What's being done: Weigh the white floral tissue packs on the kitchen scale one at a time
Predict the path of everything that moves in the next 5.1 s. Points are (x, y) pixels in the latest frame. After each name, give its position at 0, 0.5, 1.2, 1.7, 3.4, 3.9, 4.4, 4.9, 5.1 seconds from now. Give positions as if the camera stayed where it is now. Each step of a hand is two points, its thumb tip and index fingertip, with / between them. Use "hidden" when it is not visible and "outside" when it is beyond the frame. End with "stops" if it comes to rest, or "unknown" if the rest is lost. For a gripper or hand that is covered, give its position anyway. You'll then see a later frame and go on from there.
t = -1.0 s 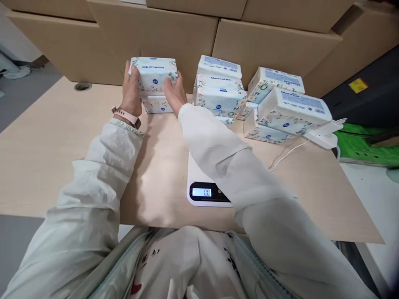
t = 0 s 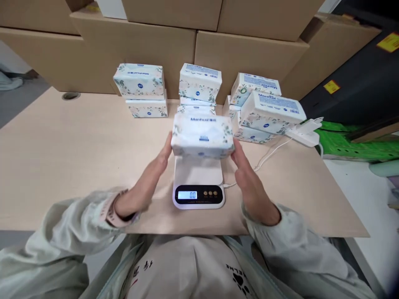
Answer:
white floral tissue pack: (202, 135) (202, 149) (202, 149) (202, 149) (133, 112) (139, 116) stops
white floral tissue pack: (196, 110) (196, 110) (196, 110) (196, 110) (196, 110) (196, 110) (199, 116) (202, 151) (202, 151)
left hand: (165, 149)/(175, 127) (128, 135)/(159, 140) (136, 140)/(165, 143) (141, 142)/(169, 146) (126, 130)/(123, 117) (137, 120)/(132, 105) (176, 120)/(190, 110) (154, 154)/(171, 142) (145, 150)/(168, 141)
right hand: (232, 168)/(234, 136) (275, 155)/(250, 150) (270, 156)/(241, 154) (268, 157)/(241, 157) (140, 127)/(161, 106) (214, 110)/(206, 121) (226, 124)/(215, 116) (247, 165)/(237, 152) (259, 162)/(242, 154)

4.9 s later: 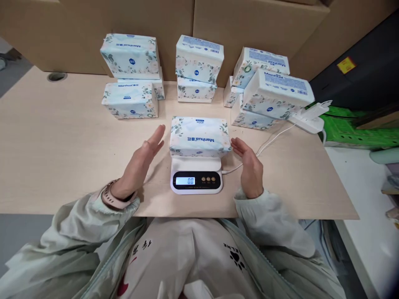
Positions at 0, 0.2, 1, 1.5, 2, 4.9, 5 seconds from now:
white floral tissue pack: (199, 58) (199, 58) (199, 58) (199, 58) (199, 58) (202, 144) (203, 142)
left hand: (148, 139)/(167, 127) (138, 135)/(163, 126) (142, 138)/(168, 131) (141, 139)/(168, 130) (143, 141)/(169, 132) (172, 168)/(176, 140) (163, 164)/(166, 136)
right hand: (246, 151)/(236, 139) (259, 148)/(242, 140) (259, 153)/(235, 149) (263, 152)/(237, 150) (255, 153)/(236, 150) (227, 164)/(228, 137) (237, 163)/(237, 137)

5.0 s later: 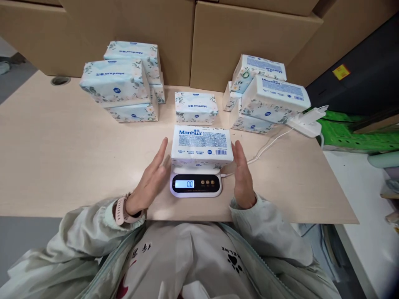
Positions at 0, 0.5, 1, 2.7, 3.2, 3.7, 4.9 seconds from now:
white floral tissue pack: (201, 147) (201, 147) (201, 147) (122, 125) stops
white floral tissue pack: (196, 107) (196, 107) (196, 107) (196, 107) (196, 107) (199, 109) (198, 142)
left hand: (163, 167)/(166, 140) (149, 163)/(160, 139) (149, 163)/(162, 139) (97, 128)/(102, 123) (143, 117)/(148, 98) (155, 120)/(175, 110) (142, 150)/(164, 136)
right hand: (236, 167)/(236, 141) (268, 158)/(242, 151) (267, 158)/(240, 155) unknown

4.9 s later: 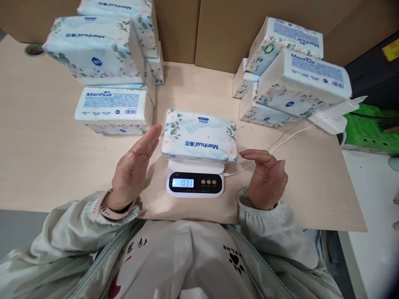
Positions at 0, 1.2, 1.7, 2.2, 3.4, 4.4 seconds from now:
white floral tissue pack: (199, 137) (199, 137) (200, 138) (63, 61) (81, 81) (81, 81)
white floral tissue pack: (302, 83) (302, 83) (302, 83) (302, 83) (323, 78) (202, 84)
left hand: (128, 147)/(158, 129) (133, 153)/(160, 132) (136, 153)/(163, 131) (55, 109)/(28, 66) (305, 38)/(348, 57) (120, 156)/(156, 131)
right hand: (283, 159)/(244, 161) (275, 158)/(239, 158) (273, 157)/(238, 155) (142, 159)/(133, 71) (360, 109)/(341, 73) (287, 161)/(247, 150)

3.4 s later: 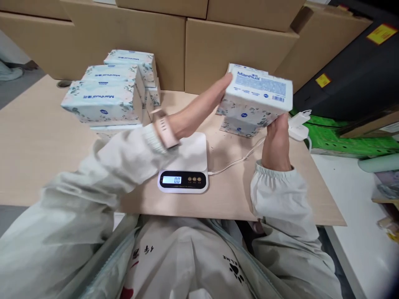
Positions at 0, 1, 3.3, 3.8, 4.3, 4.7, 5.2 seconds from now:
white floral tissue pack: (256, 96) (177, 101) stops
white floral tissue pack: (240, 127) (240, 127) (240, 127) (219, 112) (186, 142) stops
left hand: (232, 77)/(261, 85) (123, 148)/(150, 133) (216, 88)/(221, 91) (178, 108)/(203, 113) (138, 138)/(157, 128) (130, 136)/(158, 132) (131, 137)/(159, 134)
right hand: (282, 113)/(273, 94) (248, 153)/(222, 149) (264, 113)/(261, 109) (244, 137)/(247, 111) (233, 148)/(222, 138) (247, 146)/(228, 144) (247, 145)/(228, 145)

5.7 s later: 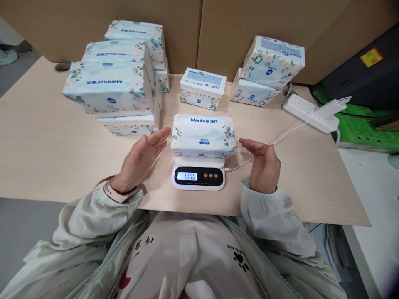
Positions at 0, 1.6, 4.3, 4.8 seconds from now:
left hand: (146, 130)/(172, 130) (149, 132)/(166, 130) (156, 151)/(162, 126) (146, 147)/(161, 128)
right hand: (274, 142)/(244, 144) (274, 143)/(245, 144) (251, 159)/(249, 132) (275, 158)/(253, 139)

